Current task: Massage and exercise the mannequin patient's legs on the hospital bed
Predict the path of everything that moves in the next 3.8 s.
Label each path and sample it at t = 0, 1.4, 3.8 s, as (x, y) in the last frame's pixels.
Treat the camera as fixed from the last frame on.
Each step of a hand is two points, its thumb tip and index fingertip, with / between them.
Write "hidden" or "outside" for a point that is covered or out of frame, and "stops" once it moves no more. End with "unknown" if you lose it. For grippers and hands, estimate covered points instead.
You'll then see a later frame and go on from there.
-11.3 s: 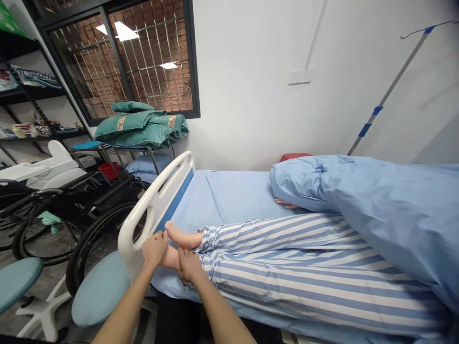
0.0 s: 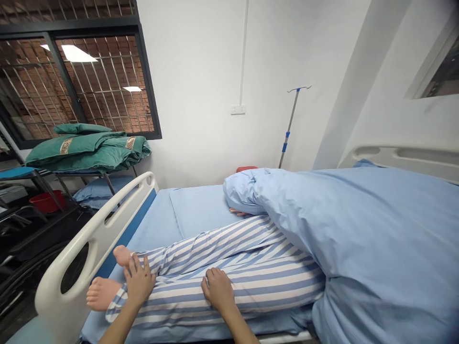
left hand: (151, 271)/(147, 256) (154, 271)/(157, 253) unknown

